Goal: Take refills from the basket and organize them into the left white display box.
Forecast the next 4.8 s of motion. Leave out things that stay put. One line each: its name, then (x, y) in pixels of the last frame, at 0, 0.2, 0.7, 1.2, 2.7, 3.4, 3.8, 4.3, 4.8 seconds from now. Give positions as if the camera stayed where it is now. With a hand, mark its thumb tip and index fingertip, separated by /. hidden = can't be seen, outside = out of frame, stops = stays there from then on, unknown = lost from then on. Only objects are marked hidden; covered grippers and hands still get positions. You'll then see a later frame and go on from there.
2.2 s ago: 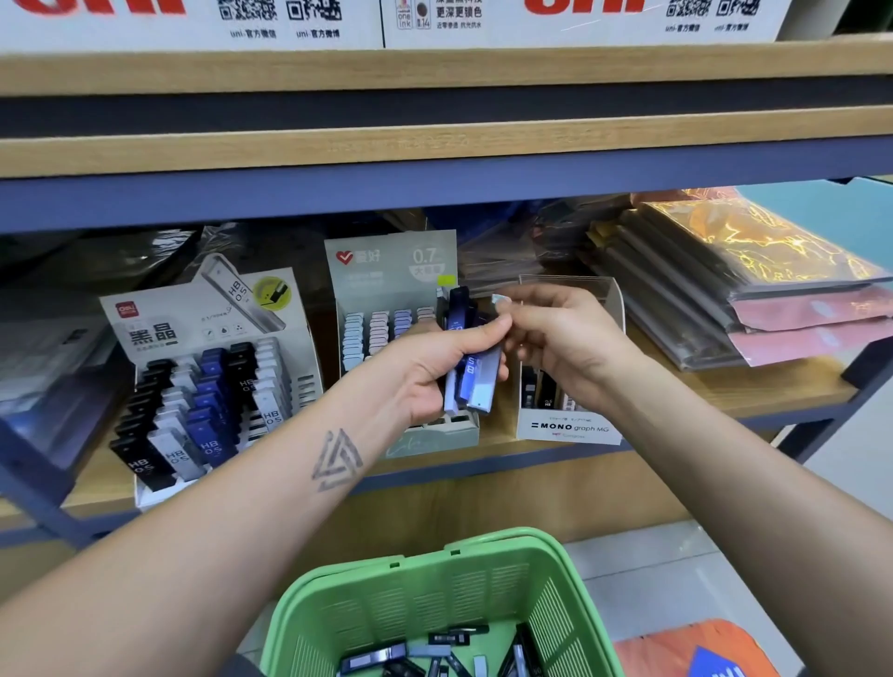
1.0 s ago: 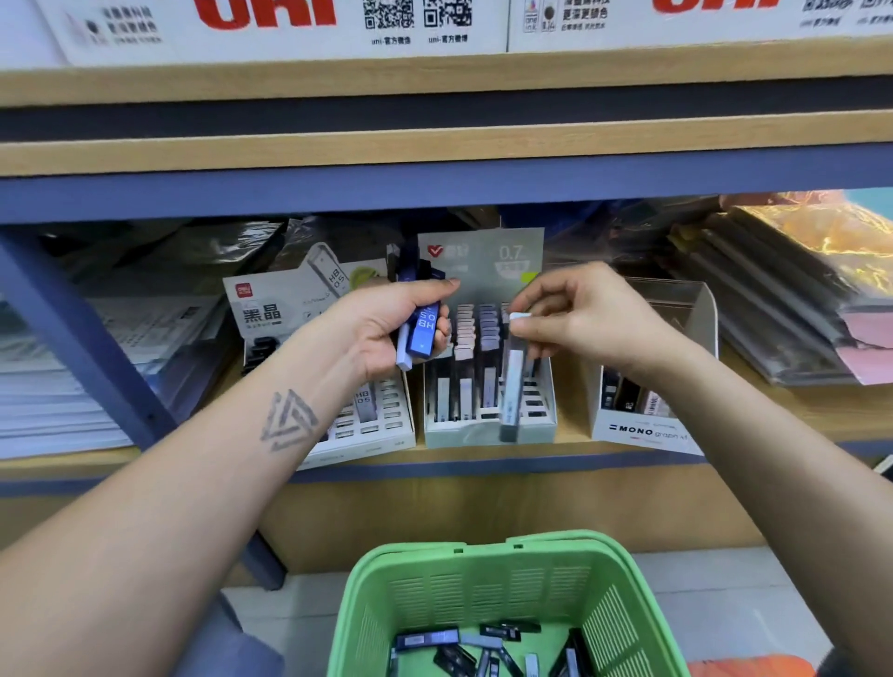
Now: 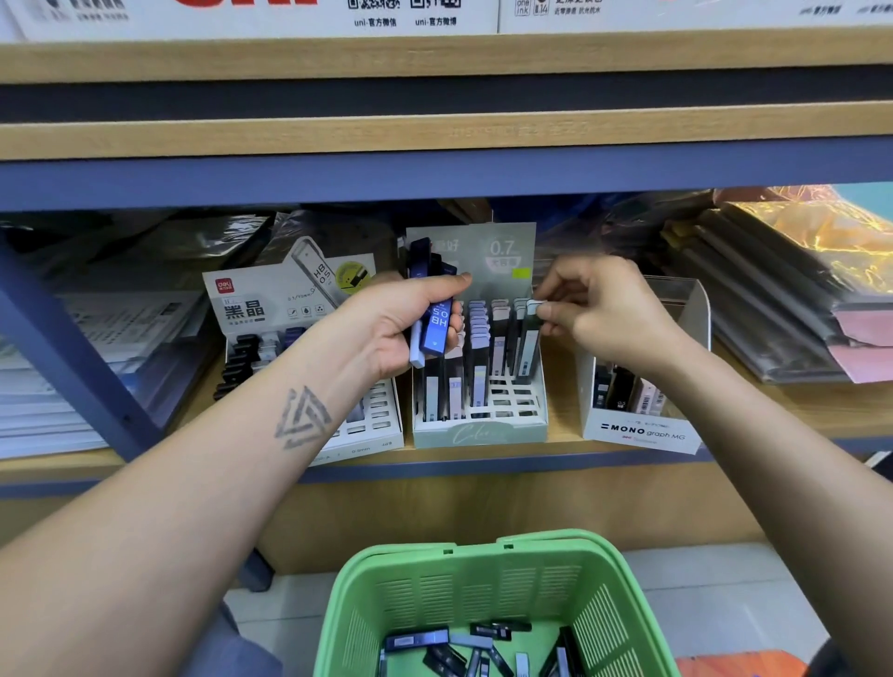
bunch of pencil lead refill cases: (430, 304) (430, 305) (441, 307) (453, 310) (216, 305) (215, 307) (248, 307) (257, 312) (264, 315)
gray refill case with pale blue cap: (527, 342) (528, 338) (524, 347) (517, 360) stops
blue HB refill case: (438, 321) (440, 324) (449, 322) (474, 335) (323, 305) (343, 306) (359, 326) (352, 329) hidden
blue HB refill case: hidden hidden hidden (458, 274) (202, 269) (207, 270) (239, 270) (249, 275) (260, 281)
small light blue refill case: (416, 343) (419, 345) (428, 349) (443, 367) (232, 358) (230, 356) (258, 357) (265, 360) (267, 369)
left hand: (475, 286)/(459, 297) (479, 289)/(462, 302) (480, 283)/(468, 301) (503, 296)/(506, 316) (266, 299)/(257, 300) (270, 297)/(261, 300) (299, 298)/(288, 301) (305, 300)/(295, 304) (318, 301)/(312, 308)
right hand: (542, 304)/(541, 304) (542, 298)/(538, 298) (532, 316)/(526, 311) (507, 298)/(493, 289) (362, 284)/(342, 271) (369, 269)/(360, 264) (379, 310)/(368, 303) (377, 299)/(361, 289) (288, 276)/(292, 282)

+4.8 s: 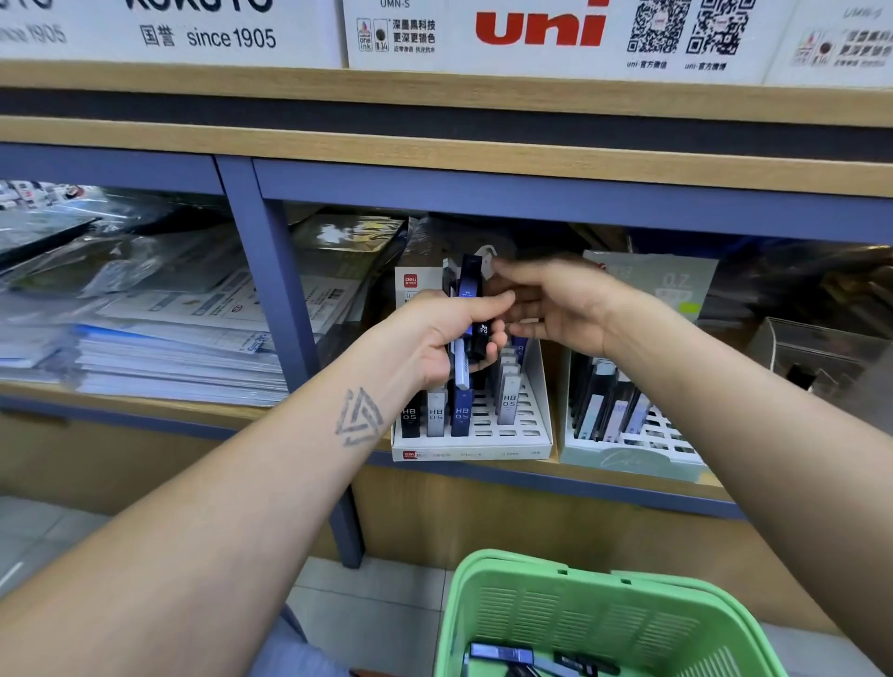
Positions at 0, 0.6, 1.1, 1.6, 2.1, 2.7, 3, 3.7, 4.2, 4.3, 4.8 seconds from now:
bunch of pencil lead refill cases: (466, 314) (484, 314) (602, 318) (737, 355) (751, 375) (750, 385) (745, 386) (700, 376) (607, 313) (551, 312) (500, 317)
small black refill case: hidden (536, 301) (679, 341) outside (839, 387) (820, 397) hidden hidden hidden hidden (815, 385)
blue HB refill case: (469, 283) (490, 282) (610, 292) (748, 318) (763, 337) (764, 348) (760, 353) (755, 355) (679, 353) (635, 344) (541, 339)
small light blue refill case: (460, 363) (471, 369) (586, 378) (720, 408) (732, 425) (732, 436) (724, 438) (684, 421) (592, 336) (539, 327) (489, 332)
black HB refill case: hidden hidden hidden hidden hidden hidden hidden (716, 372) (620, 307) (561, 303) (508, 313)
left hand: (519, 309)/(508, 314) (543, 318)/(541, 327) (654, 341)/(647, 341) (819, 353)/(785, 357) (830, 376)/(787, 377) (838, 376)/(787, 383) (823, 399)/(792, 389) (763, 343)/(748, 364) (628, 283)/(640, 298) (579, 276)/(588, 291) (524, 287)/(533, 303)
right hand: (490, 282)/(486, 287) (554, 293)/(551, 285) (700, 347)/(693, 336) (880, 342)/(891, 330) (835, 373)/(842, 350) (839, 377)/(823, 365) (799, 349)/(788, 356) (770, 339)/(772, 322) (703, 326)/(704, 307) (668, 321)/(671, 304) (557, 318)/(540, 304)

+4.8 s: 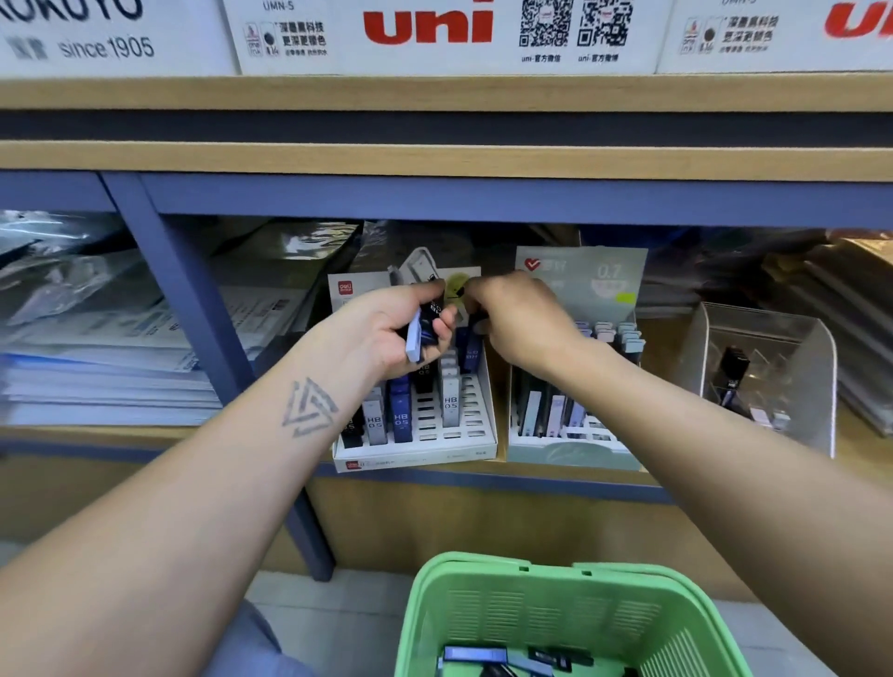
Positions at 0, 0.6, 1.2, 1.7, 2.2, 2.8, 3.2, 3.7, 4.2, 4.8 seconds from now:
bunch of pencil lead refill cases: (424, 321) (420, 318) (414, 320) (415, 319) (417, 321) (405, 307) (363, 293) (392, 303) (398, 309) (404, 313)
blue HB refill case: (473, 339) (465, 342) (462, 343) (461, 346) (462, 345) (477, 332) (428, 285) (483, 337) (465, 352) (462, 353)
small light blue refill case: (414, 336) (412, 335) (406, 337) (407, 337) (409, 338) (404, 338) (382, 327) (401, 330) (404, 332) (409, 339)
left hand: (448, 289)/(455, 304) (446, 287)/(453, 300) (440, 289)/(446, 304) (443, 287)/(447, 302) (444, 287)/(448, 302) (447, 297)/(444, 300) (405, 287)/(399, 283) (422, 293)/(418, 293) (424, 296)/(423, 294) (431, 301)/(430, 302)
right hand: (487, 317)/(470, 305) (471, 328)/(456, 317) (470, 325)/(461, 317) (467, 321)/(455, 314) (466, 320)/(459, 316) (438, 304)/(450, 269) (460, 284)/(459, 273) (472, 300)/(470, 292) (467, 336)/(465, 324) (479, 324)/(462, 322)

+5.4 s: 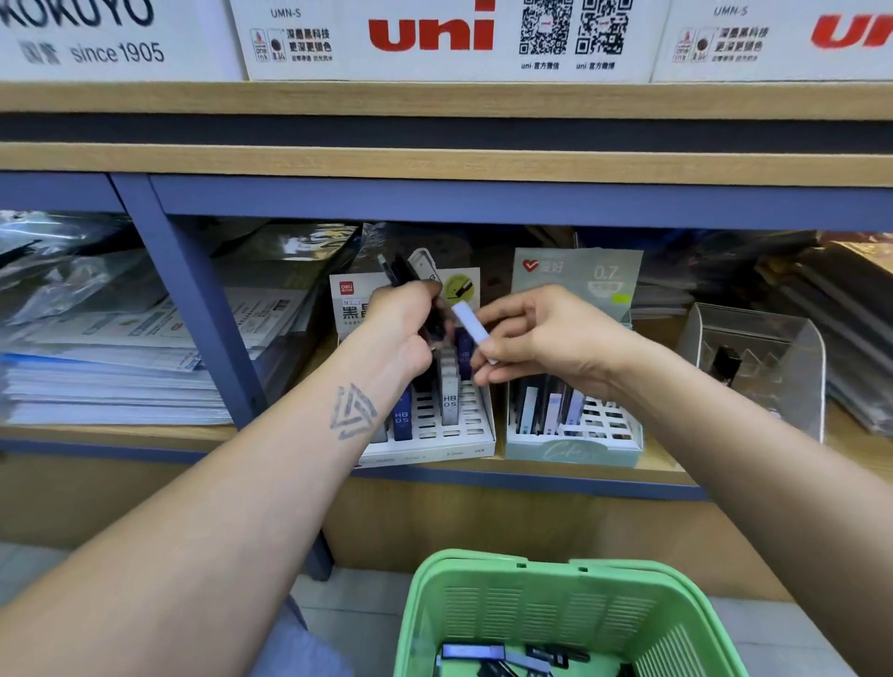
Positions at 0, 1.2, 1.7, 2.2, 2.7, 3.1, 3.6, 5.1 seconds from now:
bunch of pencil lead refill cases: (414, 290) (697, 372) (718, 373) (701, 380) (697, 387) (705, 392) (706, 398) (434, 310)
small light blue refill case: (474, 331) (750, 381) (779, 405) (832, 411) (798, 438) (795, 441) hidden (797, 433)
black HB refill case: hidden (720, 374) (742, 376) (715, 391) (712, 396) (724, 398) (742, 412) (538, 327)
blue HB refill case: hidden (700, 361) (723, 360) hidden hidden hidden (712, 402) (440, 305)
gray refill case with pale blue label: hidden (685, 352) (705, 356) (688, 370) (682, 380) (688, 388) (690, 394) (430, 315)
left hand: (443, 291)/(444, 292) (738, 402)/(738, 402) (766, 402)/(759, 407) (745, 369)/(745, 391) (740, 375)/(744, 397) (739, 387)/(753, 406) (742, 401)/(761, 407) (456, 288)/(464, 294)
right hand: (489, 354)/(474, 326) (789, 380)/(777, 358) (815, 404)/(815, 400) (830, 401)/(839, 390) (810, 423)/(797, 414) (824, 433)/(818, 428) (738, 381)/(726, 373) (568, 313)/(567, 298)

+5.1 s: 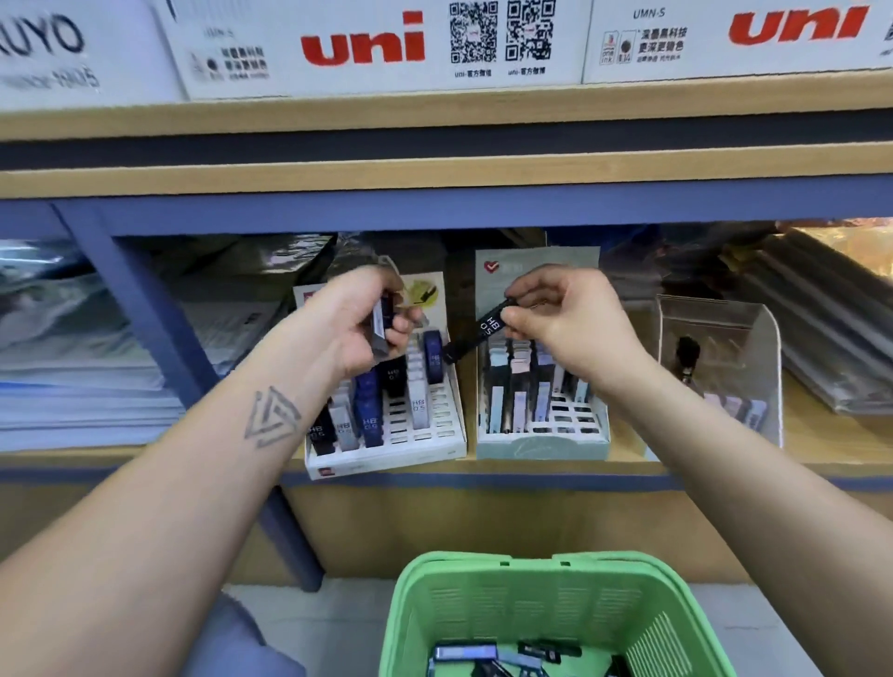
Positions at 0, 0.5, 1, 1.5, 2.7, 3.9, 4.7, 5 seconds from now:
bunch of pencil lead refill cases: (381, 318) (326, 322) (320, 323) (321, 325) (348, 335) hidden hidden hidden
black HB refill case: (480, 329) (416, 326) (388, 363) (384, 366) hidden (384, 381) stops
blue HB refill case: (386, 313) (333, 317) (327, 318) (327, 318) (361, 328) (410, 336) (424, 354) (426, 355)
gray refill case with pale blue label: (377, 324) (318, 325) (313, 328) (314, 330) (340, 344) (368, 285) (363, 329) (366, 332)
left hand: (402, 296)/(408, 301) (344, 300)/(354, 303) (336, 300)/(345, 302) (337, 301)/(345, 301) (364, 323)/(385, 325) (407, 336)/(406, 327) (374, 295)/(390, 316) (372, 303)/(395, 318)
right hand: (511, 313)/(509, 298) (418, 291)/(408, 287) (381, 354)/(374, 341) (379, 362)/(373, 351) (397, 322)/(393, 325) (409, 303)/(401, 287) (432, 345)/(426, 335) (431, 331)/(425, 331)

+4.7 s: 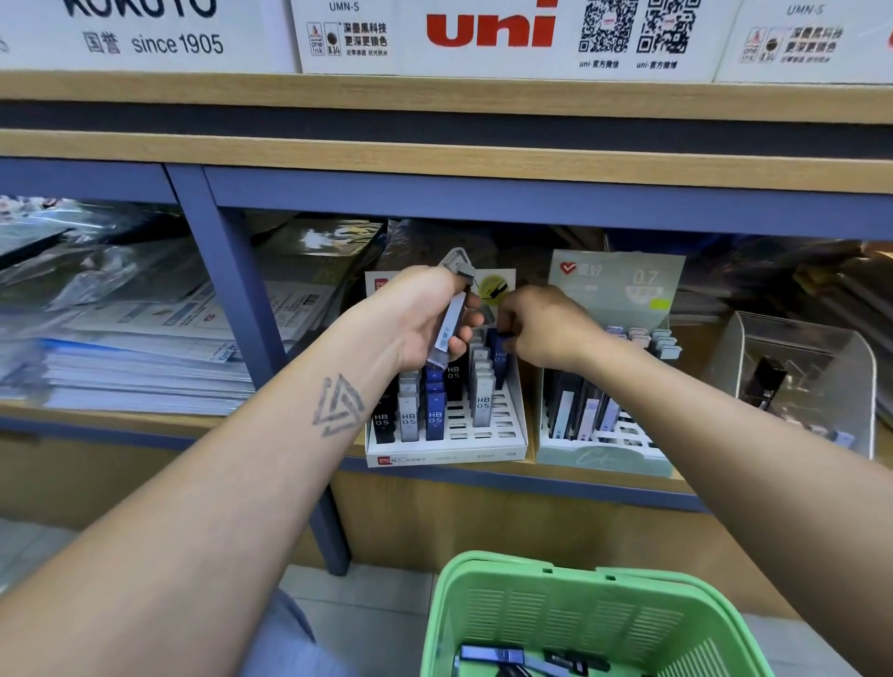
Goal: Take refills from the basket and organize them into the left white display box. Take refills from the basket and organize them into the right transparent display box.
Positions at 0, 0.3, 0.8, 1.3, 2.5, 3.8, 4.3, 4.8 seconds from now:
gray refill case with pale blue label: (449, 321) (451, 324) (458, 336) (529, 338) (680, 376) (660, 389) stops
left hand: (463, 288)/(480, 311) (461, 296)/(483, 313) (466, 315)/(485, 327) (526, 346)/(531, 352) (642, 357)/(667, 338) (646, 345)/(661, 332) (546, 602)/(555, 604) outside/(501, 657)
right hand: (508, 344)/(504, 333) (507, 329)/(500, 328) (508, 303)/(495, 294) (570, 293)/(565, 282) (709, 340)/(711, 335) (722, 367)/(693, 337) (656, 650)/(627, 643) outside

